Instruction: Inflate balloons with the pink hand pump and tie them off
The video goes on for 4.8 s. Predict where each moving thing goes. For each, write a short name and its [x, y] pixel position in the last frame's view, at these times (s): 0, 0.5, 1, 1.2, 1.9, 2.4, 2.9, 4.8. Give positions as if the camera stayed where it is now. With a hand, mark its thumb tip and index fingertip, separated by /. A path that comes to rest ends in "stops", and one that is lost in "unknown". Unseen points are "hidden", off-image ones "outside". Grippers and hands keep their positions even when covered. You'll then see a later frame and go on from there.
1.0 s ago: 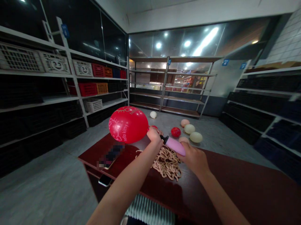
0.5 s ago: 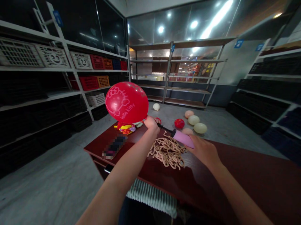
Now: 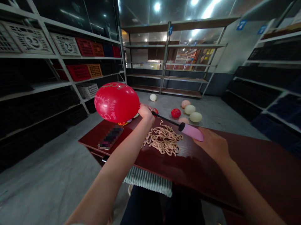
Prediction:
red Hello Kitty balloon: [117, 103] [115, 106] [110, 95] [107, 96] [115, 92] [120, 107] [109, 99] [176, 98]
pink hand pump: [191, 131] [173, 124] [174, 125] [180, 129] [177, 127] [181, 130] [189, 134] [154, 130]
left hand: [144, 102]/[145, 108] [146, 102]/[151, 111] [143, 102]/[145, 108] [138, 104]/[140, 110] [150, 103]/[154, 114] [150, 107]/[152, 112] [145, 104]/[147, 110] [167, 123]/[166, 123]
right hand: [196, 137]/[198, 129] [176, 129]/[180, 123] [176, 130]/[180, 125] [186, 135]/[187, 128] [179, 132]/[183, 126] [185, 135]/[187, 129] [192, 138]/[190, 132] unknown

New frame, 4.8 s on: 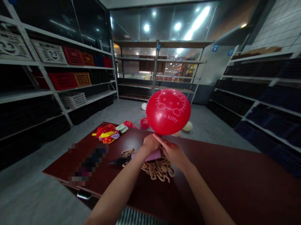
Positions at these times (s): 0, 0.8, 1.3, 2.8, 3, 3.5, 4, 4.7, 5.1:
red Hello Kitty balloon: [168, 112] [176, 121] [195, 126] [191, 127] [188, 126] [178, 124] [186, 120] [182, 123] [185, 128]
short piece of beige string: hidden hidden hidden [167, 130] [177, 132] [181, 136] [182, 140] [174, 135] [174, 148]
left hand: [160, 140]/[158, 140] [172, 145]/[170, 146] [161, 139]/[163, 140] [166, 125]/[169, 131] [176, 139]/[178, 131] [178, 141]/[182, 138] [180, 139]/[181, 141] [173, 132]/[173, 131] [179, 138]/[179, 138]

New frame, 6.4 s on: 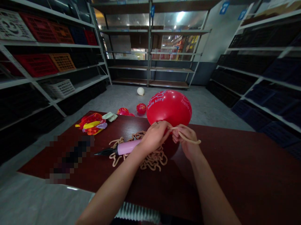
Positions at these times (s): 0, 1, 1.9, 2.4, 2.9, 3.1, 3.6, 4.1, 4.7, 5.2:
red Hello Kitty balloon: [169, 109] [176, 110] [178, 112] [174, 110] [176, 111] [182, 113] [173, 111] [176, 108] [178, 110] [172, 111]
short piece of beige string: [181, 134] [164, 129] [163, 120] [165, 120] [165, 121] [167, 121] [167, 123] [163, 125] [163, 122] [159, 124]
left hand: [171, 131]/[171, 128] [167, 126]/[164, 127] [158, 115]/[164, 128] [172, 128]/[175, 126] [168, 126]/[170, 129] [170, 125]/[168, 124] [174, 130]/[177, 125] [161, 119]/[161, 124] [163, 118]/[162, 116] [153, 113]/[159, 121]
right hand: [176, 127]/[177, 134] [172, 128]/[168, 125] [168, 128]/[166, 129] [175, 126]/[172, 127] [172, 130]/[168, 128] [173, 129]/[170, 128] [172, 127]/[171, 126] [166, 128]/[163, 131] [168, 128]/[166, 131] [166, 130]/[165, 135]

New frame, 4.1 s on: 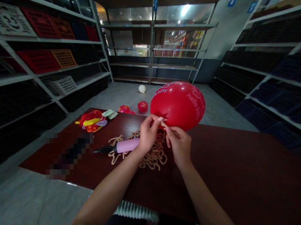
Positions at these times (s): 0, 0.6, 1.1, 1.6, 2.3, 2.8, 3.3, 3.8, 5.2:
red Hello Kitty balloon: [178, 106] [178, 108] [170, 109] [170, 108] [172, 104] [164, 82] [184, 31] [118, 105] [118, 105]
pink hand pump: [127, 146] [127, 146] [127, 146] [127, 146] [127, 146] [127, 146] [127, 146] [135, 146] [138, 137]
left hand: [161, 117]/[161, 123] [163, 117]/[163, 115] [153, 111]/[159, 120] [153, 111]/[159, 120] [147, 112]/[154, 120] [154, 116]/[160, 123] [173, 83]/[170, 77] [156, 100]/[156, 98] [95, 116]/[95, 116]
right hand: [166, 127]/[163, 130] [169, 127]/[166, 129] [166, 129]/[166, 133] [167, 129]/[166, 132] [166, 129]/[164, 130] [171, 129]/[168, 124] [176, 128]/[172, 124] [153, 139]/[149, 135] [141, 144]/[145, 134]

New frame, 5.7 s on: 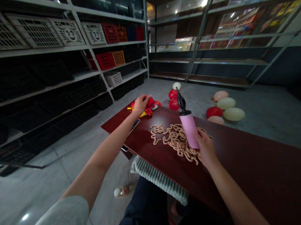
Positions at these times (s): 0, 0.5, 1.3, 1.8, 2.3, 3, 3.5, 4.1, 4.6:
pink hand pump: [189, 127] [211, 124] [207, 125] [212, 124] [213, 124] [195, 132] [190, 138] stops
red balloon with gold print: [150, 102] [193, 125] [191, 127] [191, 122] [196, 126] [159, 107] [158, 106] [159, 108] [162, 109]
left hand: [149, 95]/[148, 101] [200, 126]/[199, 123] [190, 124]/[192, 120] [183, 122]/[185, 115] [191, 118]/[196, 136] [159, 108]/[159, 105] [159, 106]/[159, 106] [161, 105]/[161, 107] [167, 107]/[167, 107]
right hand: [192, 132]/[191, 128] [204, 129]/[202, 128] [205, 130]/[196, 131] [212, 127]/[200, 126] [212, 129]/[200, 125] [198, 135]/[190, 136] [192, 140]/[188, 141] stops

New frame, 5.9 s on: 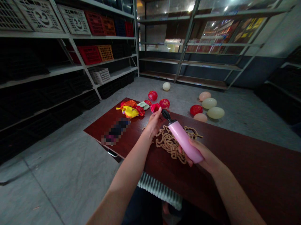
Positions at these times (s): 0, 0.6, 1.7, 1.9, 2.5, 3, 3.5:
pink hand pump: [182, 139] [183, 141] [198, 155] [200, 157] [215, 153] [204, 149] [203, 149]
red balloon with gold print: [155, 108] [154, 111] [142, 87] [137, 69] [207, 81] [180, 94] [136, 75]
left hand: [161, 107]/[165, 110] [160, 105]/[167, 109] [161, 90]/[167, 95] [160, 73]/[170, 90] [224, 102]/[222, 116] [200, 106]/[198, 119] [163, 83]/[162, 95]
right hand: [187, 140]/[180, 145] [185, 142]/[180, 142] [197, 163]/[202, 149] [195, 161]/[202, 148] [204, 159]/[212, 151] [199, 157]/[207, 148] [197, 154]/[203, 143]

